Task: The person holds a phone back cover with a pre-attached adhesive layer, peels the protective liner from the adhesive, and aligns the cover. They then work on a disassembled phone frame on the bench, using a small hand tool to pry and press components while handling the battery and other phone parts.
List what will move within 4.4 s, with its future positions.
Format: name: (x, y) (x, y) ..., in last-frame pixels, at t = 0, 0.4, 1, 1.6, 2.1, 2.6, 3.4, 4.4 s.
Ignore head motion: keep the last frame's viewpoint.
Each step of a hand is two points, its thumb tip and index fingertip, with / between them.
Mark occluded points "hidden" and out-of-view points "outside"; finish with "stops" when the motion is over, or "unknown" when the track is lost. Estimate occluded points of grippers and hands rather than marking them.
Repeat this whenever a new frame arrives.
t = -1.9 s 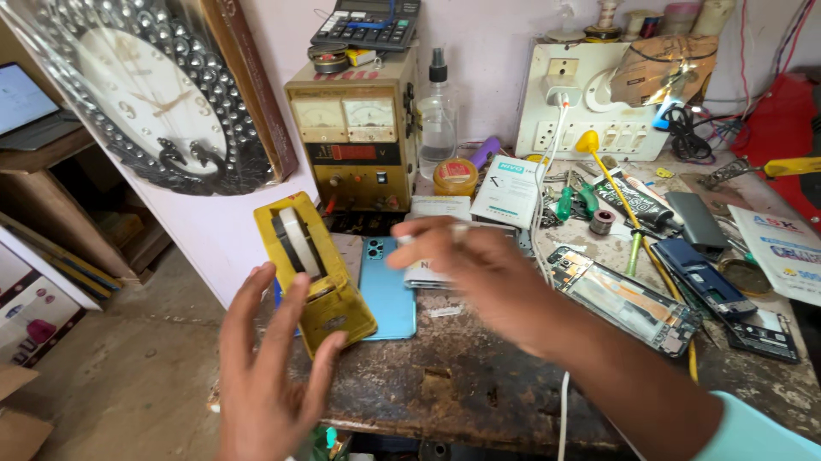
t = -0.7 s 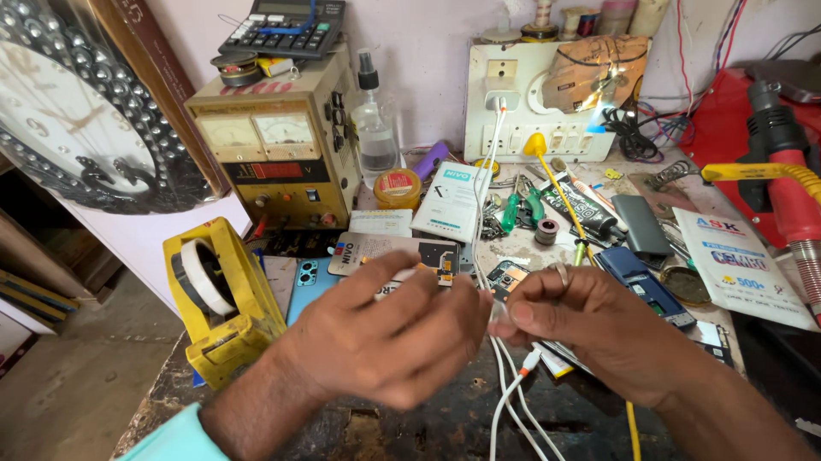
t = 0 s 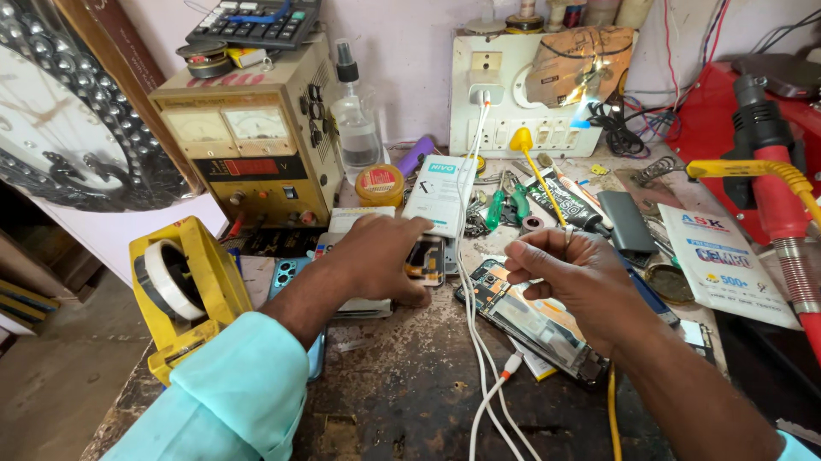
phone display panel with orange flex cable: (404, 259) (468, 217) (456, 222) (455, 249) (449, 254) (442, 258) (439, 260) (432, 260)
small strip of clear tape: hidden hidden hidden (468, 180) (456, 182) (453, 186) (457, 189) (449, 189)
left hand: (426, 300)/(427, 223) (507, 261)/(444, 158) (521, 244)/(430, 194) (448, 211)/(439, 174) (435, 199)/(446, 176) (436, 191)/(441, 188) (429, 193)/(437, 192) (419, 190)/(430, 191)
right hand: (520, 249)/(514, 256) (579, 193)/(564, 199) (489, 182)/(487, 183) (484, 182)/(482, 188) (478, 183)/(472, 187) (470, 188)/(466, 192) (487, 194)/(475, 186) (477, 196)/(474, 193)

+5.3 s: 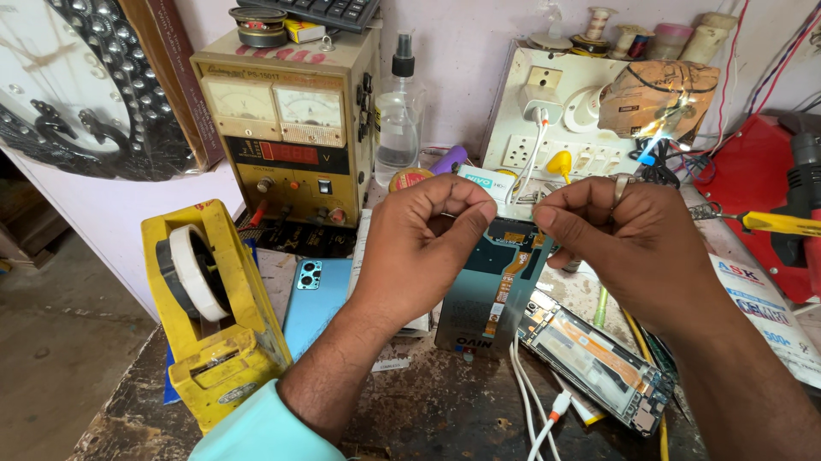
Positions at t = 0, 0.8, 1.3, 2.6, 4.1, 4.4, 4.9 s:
left hand: (488, 213)/(490, 211) (489, 214)/(491, 212) (488, 214)/(490, 212) (479, 233)/(487, 205) (490, 241)/(496, 193) stops

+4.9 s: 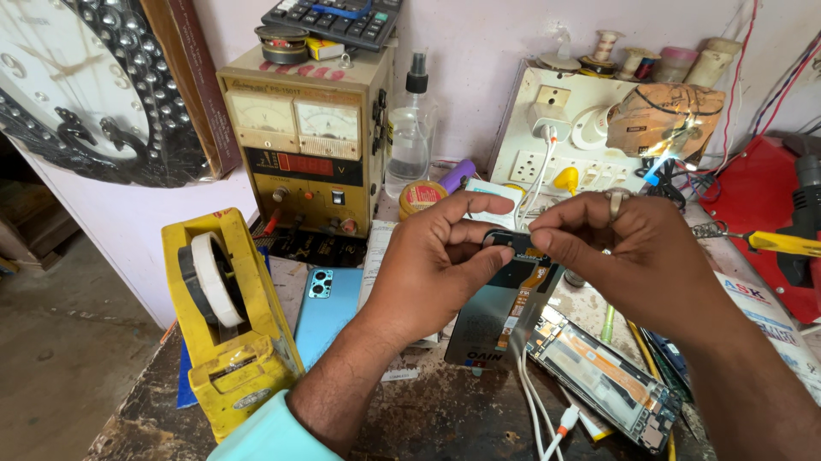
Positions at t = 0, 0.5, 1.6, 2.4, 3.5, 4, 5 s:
phone display panel with orange flex cable: (498, 301) (495, 302) (505, 301) (504, 309) (522, 307) (528, 304) (532, 298)
left hand: (504, 258)/(508, 209) (502, 258)/(510, 212) (530, 249)/(492, 213) (501, 251)/(478, 171) (520, 250)/(491, 187) (517, 254)/(484, 165) (528, 258)/(493, 166)
right hand: (544, 243)/(538, 241) (537, 265)/(535, 245) (541, 257)/(547, 217) (549, 256)/(574, 183) (549, 265)/(595, 176) (549, 258)/(593, 178) (561, 260)/(599, 181)

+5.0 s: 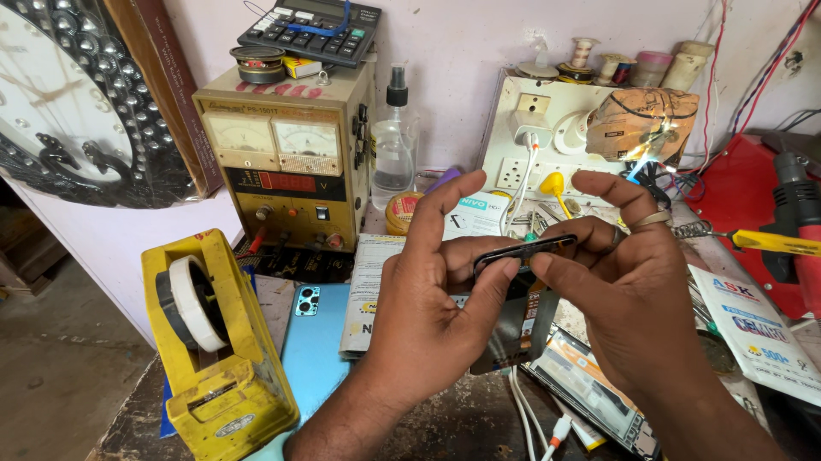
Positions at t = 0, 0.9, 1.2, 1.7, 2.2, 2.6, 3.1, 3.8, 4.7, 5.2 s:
phone display panel with orange flex cable: (517, 307) (522, 295) (519, 290) (515, 262) (519, 266) (522, 269) (524, 265) (497, 278) (542, 296) (527, 262)
left hand: (509, 268)/(471, 177) (506, 271)/(471, 177) (506, 264)/(467, 170) (524, 274)/(483, 179) (522, 281)/(489, 201) (522, 283)/(495, 205) (513, 280)/(478, 198) (475, 241)/(426, 165) (486, 291)/(479, 268) (508, 307)/(507, 284)
right hand: (544, 268)/(579, 188) (544, 261)/(594, 183) (562, 254)/(607, 180) (562, 264)/(589, 190) (568, 263)/(585, 188) (547, 278)/(576, 198) (535, 277)/(572, 193) (524, 316)/(512, 271) (624, 270)/(614, 251) (612, 284)/(591, 250)

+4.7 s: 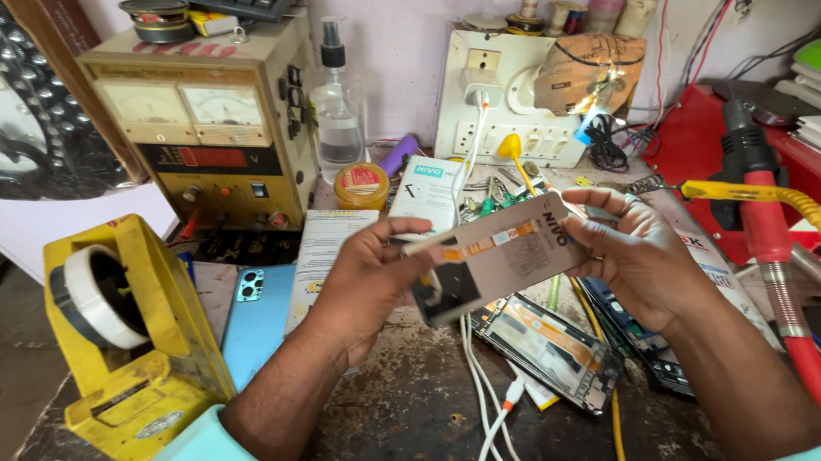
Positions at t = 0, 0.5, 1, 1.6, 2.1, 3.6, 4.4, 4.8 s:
phone display panel with orange flex cable: (498, 256) (478, 221) (391, 211) (432, 218) (429, 227) stops
disassembled phone frame: (545, 348) (545, 348) (545, 348) (535, 345) (560, 306) (506, 449) (526, 402) (525, 398)
black glue tube: hidden hidden hidden hidden hidden (561, 249) (554, 222) (576, 217)
white charging cable: (473, 365) (473, 365) (473, 365) (473, 365) (496, 414) (431, 223) stops
left hand: (438, 255)/(433, 231) (461, 269)/(460, 246) (374, 220)/(378, 204) (435, 235)/(410, 201) (533, 390)/(498, 340) (445, 448)/(491, 344) (487, 458)/(485, 345) (477, 328)/(470, 284)
right hand: (578, 224)/(569, 205) (563, 237)/(545, 205) (555, 238)/(550, 220) (540, 398)/(526, 310) (575, 347)/(559, 289) (538, 408)/(505, 388) (562, 243)/(576, 220) (593, 245)/(618, 228)

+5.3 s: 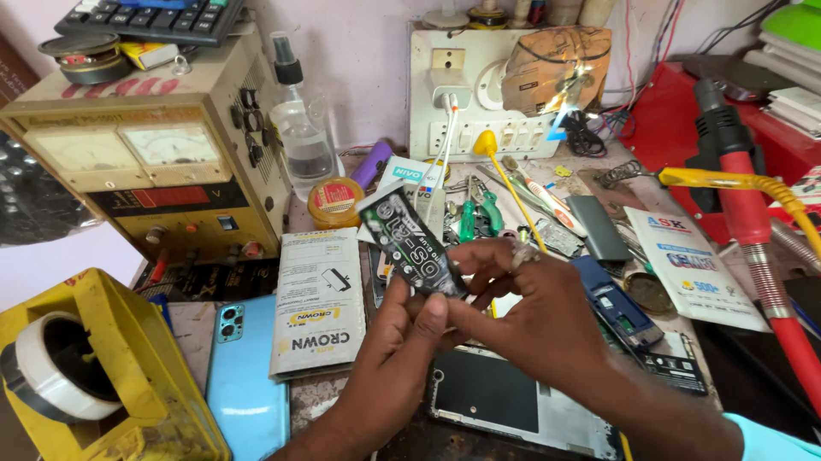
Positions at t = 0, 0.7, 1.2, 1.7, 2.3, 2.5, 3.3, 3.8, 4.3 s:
black glue tube: (410, 243) (484, 301) (472, 306) (500, 285) (485, 279) (482, 292) (489, 279) (560, 223) (532, 250)
left hand: (440, 299)/(456, 275) (466, 327)/(469, 344) (496, 358)/(497, 285) (475, 326)/(465, 272) (435, 303)/(427, 283) (431, 299)/(424, 305) (448, 304)/(439, 306) (472, 299)/(458, 270) (454, 271)/(450, 280)
right hand: (448, 307)/(462, 262) (540, 284)/(508, 258) (496, 268)/(499, 245) (531, 275)/(513, 258) (505, 267)/(487, 249) (484, 295)/(485, 261) (492, 288)/(492, 257) (557, 224)/(547, 220) (523, 260)/(520, 235)

